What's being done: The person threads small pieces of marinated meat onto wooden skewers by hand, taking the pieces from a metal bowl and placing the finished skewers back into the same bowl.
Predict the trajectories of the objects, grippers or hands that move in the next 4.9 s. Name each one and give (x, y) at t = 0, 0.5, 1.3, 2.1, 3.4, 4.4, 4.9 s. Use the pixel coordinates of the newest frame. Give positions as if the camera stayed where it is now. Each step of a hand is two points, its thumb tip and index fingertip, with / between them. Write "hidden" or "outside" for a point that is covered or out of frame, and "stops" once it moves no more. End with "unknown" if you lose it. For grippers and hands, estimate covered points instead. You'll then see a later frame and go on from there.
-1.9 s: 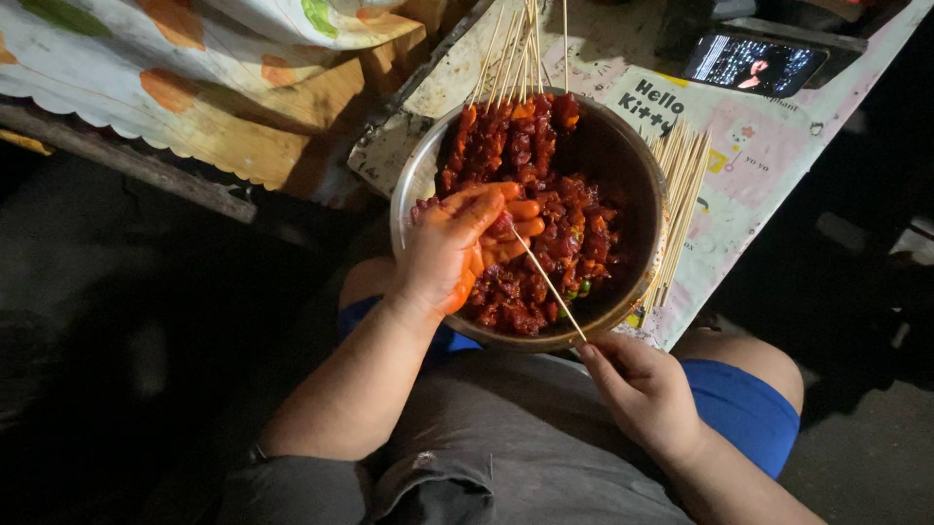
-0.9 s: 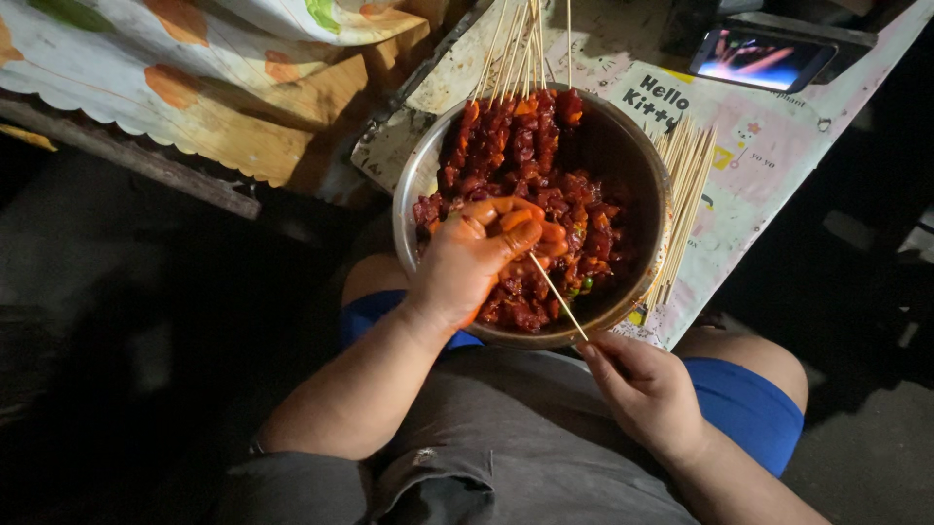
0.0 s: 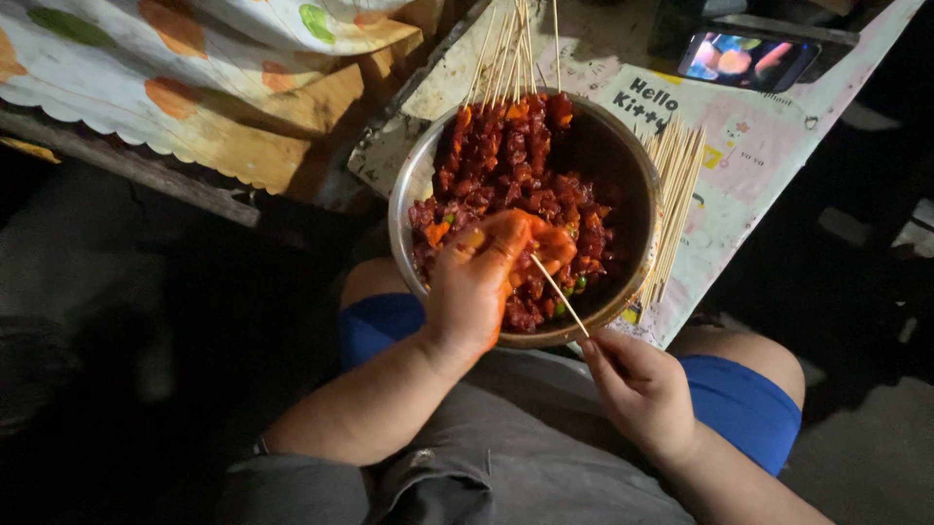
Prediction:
wooden skewer: (553, 284) (557, 289) (565, 289) (562, 292) (564, 253) (601, 257) (610, 258)
orange-red marinated meat piece: (525, 252) (543, 255) (548, 263) (549, 254) (577, 272) (599, 262) (607, 267)
left hand: (512, 227)/(541, 228) (528, 234)/(559, 235) (530, 237)/(559, 244) (537, 231)/(560, 237) (569, 247)/(595, 254) (489, 215)/(488, 196) (532, 202)/(515, 188)
right hand: (588, 356)/(587, 342) (583, 357)/(577, 342) (595, 354)/(600, 339) (593, 354)/(578, 361) (588, 332)/(589, 321) (619, 336)/(607, 329) (627, 341)/(616, 333)

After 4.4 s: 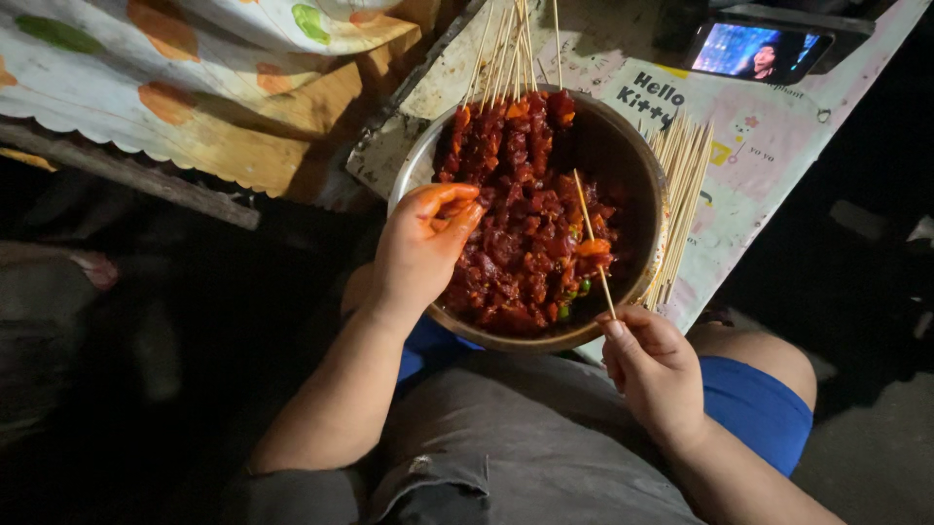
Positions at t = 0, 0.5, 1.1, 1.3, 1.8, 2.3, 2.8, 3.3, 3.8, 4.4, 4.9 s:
wooden skewer: (595, 248) (605, 249) (614, 245) (616, 245) (615, 249) (599, 250) (606, 251) (595, 249) (549, 278) stops
orange-red marinated meat piece: (594, 254) (601, 258) (612, 254) (615, 253) (614, 258) (598, 259) (605, 260) (594, 257) (553, 286) stops
left hand: (479, 209)/(478, 191) (525, 195)/(507, 181) (514, 187)/(510, 179) (524, 205)/(525, 199) (528, 209)/(523, 200) (510, 197)/(507, 190) (518, 245)/(508, 230) (500, 203)/(522, 202) (489, 183)/(506, 180) (505, 207)/(519, 198) (496, 209)/(513, 208)
right hand: (615, 327)/(603, 321) (623, 333)/(612, 325) (631, 333)/(621, 323) (632, 333)/(623, 321) (630, 335)/(618, 326) (620, 335)/(608, 326) (626, 335)/(613, 325) (616, 335)/(604, 325) (593, 352)/(581, 342) (592, 348)/(582, 339) (596, 347)/(589, 336)

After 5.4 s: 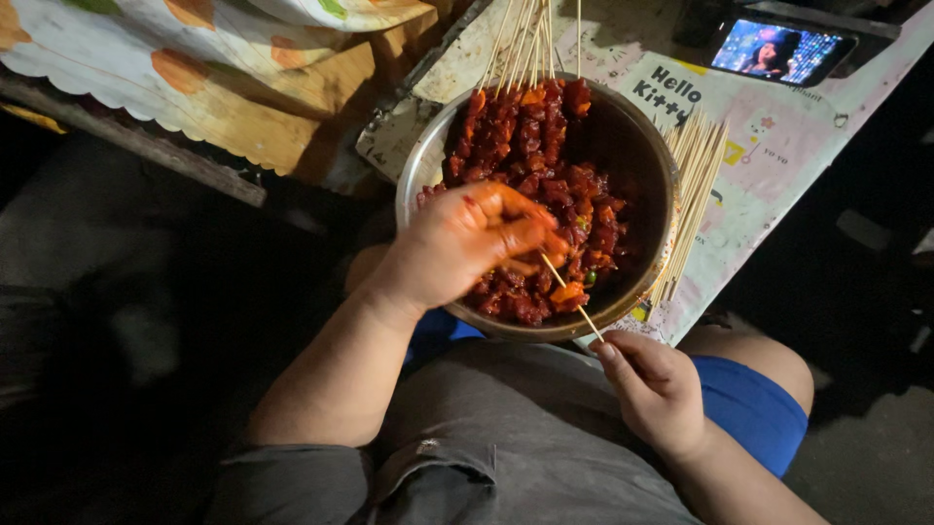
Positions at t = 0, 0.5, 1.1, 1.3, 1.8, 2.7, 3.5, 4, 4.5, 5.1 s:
wooden skewer: (563, 284) (570, 290) (571, 279) (571, 274) (601, 263) (605, 260) (568, 278) stops
orange-red marinated meat piece: (568, 296) (573, 299) (572, 288) (575, 286) (599, 271) (603, 270) (572, 288) (573, 290) stops
dark red marinated meat piece: (539, 245) (554, 259) (561, 262) (562, 256) (591, 243) (598, 242) (560, 262) (563, 266) (560, 270) (560, 274)
dark red marinated meat piece: hidden hidden hidden hidden (517, 200) (547, 230) (529, 205) (541, 219) (540, 226) (548, 239)
left hand: (537, 227)/(553, 227) (552, 247)/(566, 245) (524, 190)/(577, 205) (511, 183)/(543, 180) (533, 232)/(556, 182) (549, 237)/(562, 221) (521, 193)/(529, 180) (525, 209)/(537, 198) (520, 200)/(547, 200) (540, 222)/(556, 216)
right hand: (605, 354)/(600, 347) (608, 357)/(595, 353) (608, 354)/(596, 350) (612, 353)/(600, 349) (627, 342)/(613, 338) (629, 341)/(614, 337) (604, 350)/(593, 344) (605, 353)/(595, 342) stops

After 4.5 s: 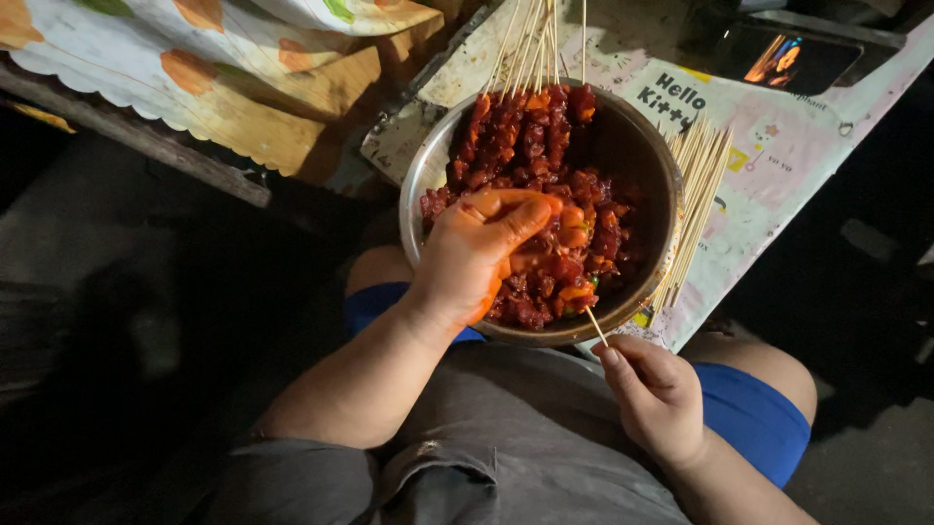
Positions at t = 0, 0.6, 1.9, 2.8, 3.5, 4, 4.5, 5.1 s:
wooden skewer: (575, 284) (577, 284) (609, 268) (577, 282) (577, 283) (578, 284) (576, 287) (605, 269)
orange-red marinated meat piece: (576, 296) (576, 297) (608, 281) (580, 296) (581, 295) (581, 297) (581, 302) (608, 278)
dark red marinated meat piece: (566, 270) (566, 274) (601, 255) (570, 272) (571, 272) (571, 274) (569, 279) (599, 250)
dark red marinated meat piece: (549, 226) (557, 238) (597, 233) (563, 253) (562, 253) (562, 258) (562, 261) (594, 232)
left hand: (529, 199)/(556, 200) (548, 221)/(564, 216) (534, 257)/(544, 245) (527, 194)/(544, 193) (529, 197)/(547, 190) (540, 212)/(556, 214) (550, 221)/(562, 222) (596, 265)/(612, 231)
right hand: (609, 356)/(598, 349) (611, 359)/(603, 348) (636, 349)/(623, 344) (613, 362)/(605, 350) (614, 360)/(603, 350) (614, 360)/(607, 347) (612, 360)/(605, 351) (625, 347)/(614, 341)

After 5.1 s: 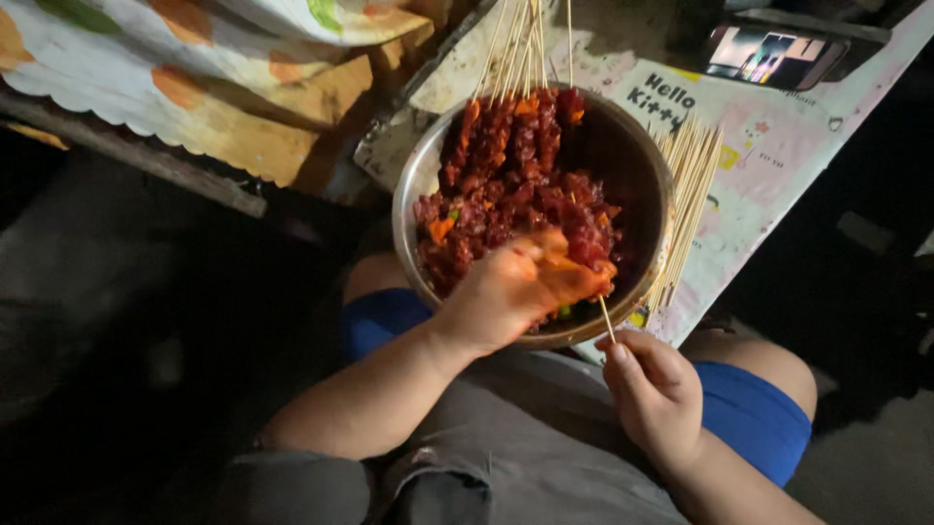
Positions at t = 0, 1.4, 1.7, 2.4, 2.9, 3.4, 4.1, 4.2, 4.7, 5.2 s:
wooden skewer: (595, 273) (570, 287) (574, 268) (610, 255) (616, 257) (616, 256) (597, 265) (597, 264) (625, 255) (615, 259)
orange-red marinated meat piece: (598, 281) (577, 309) (584, 305) (616, 292) (620, 295) (621, 296) (608, 299) (606, 298) (627, 295) (621, 297)
dark red marinated meat piece: (590, 254) hidden hidden (612, 265) (616, 268) (616, 269) (599, 273) (598, 273) (623, 268) (616, 270)
dark red marinated meat piece: (584, 236) hidden hidden (609, 248) (613, 252) (613, 252) (593, 256) (592, 256) (620, 251) (612, 253)
left hand: (583, 270)/(599, 236) (534, 209)/(561, 205) (563, 239)/(593, 242) (505, 237)/(505, 229) (544, 271)/(538, 251) (539, 240)/(534, 213) (515, 218)/(523, 192) (509, 205)/(521, 185) (562, 254)/(560, 243) (532, 229)/(532, 223)
right hand: (617, 350)/(605, 344) (601, 364)/(591, 356) (602, 362)/(593, 354) (633, 346)/(619, 338) (637, 352)/(623, 345) (639, 350)/(624, 344) (630, 353)/(616, 347) (630, 352)/(616, 346) (643, 350)/(630, 344) (638, 352)/(625, 345)

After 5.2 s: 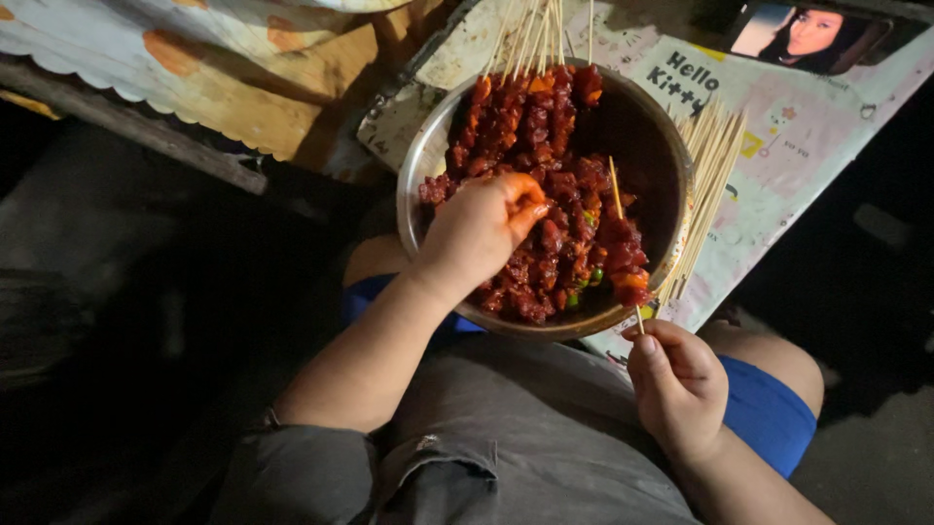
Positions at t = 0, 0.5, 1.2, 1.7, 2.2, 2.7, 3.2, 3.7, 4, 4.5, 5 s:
wooden skewer: (626, 246) (628, 249) (619, 251) (621, 254) (626, 251) (585, 261) (569, 265) (568, 268) (563, 270) (562, 275) (572, 270)
orange-red marinated meat piece: (630, 286) (632, 290) (627, 293) (626, 294) (631, 294) (597, 296) (586, 300) (583, 300) (579, 303) (578, 306) (586, 300)
dark red marinated meat piece: (626, 258) (628, 262) (621, 267) (622, 268) (626, 266) (586, 270) (572, 275) (569, 276) (566, 279) (565, 281) (573, 277)
dark red marinated meat piece: (623, 241) (625, 244) (616, 248) (618, 249) (623, 247) (579, 254) (563, 259) (562, 260) (558, 263) (557, 267) (566, 263)
small marinated meat piece: hidden hidden hidden hidden (538, 215) (508, 192) (519, 189) (521, 195) (512, 197) (515, 205) (532, 212)
left hand: (542, 214)/(541, 207) (540, 243)/(538, 233) (518, 202)/(514, 172) (526, 271)/(528, 270) (533, 220)/(547, 203) (496, 176)/(524, 170) (504, 175)/(530, 161) (503, 178)/(538, 177) (504, 179)/(528, 169) (507, 184)/(531, 174) (529, 200)/(548, 186)
right hand: (646, 342)/(632, 335) (648, 346)/(634, 339) (644, 348)/(629, 340) (646, 347)/(630, 342) (647, 348)/(633, 341) (623, 349)/(609, 344) (614, 352)/(600, 344) (610, 352)/(597, 343) (605, 355)/(596, 346) (607, 356)/(595, 347) (612, 351)/(601, 339)

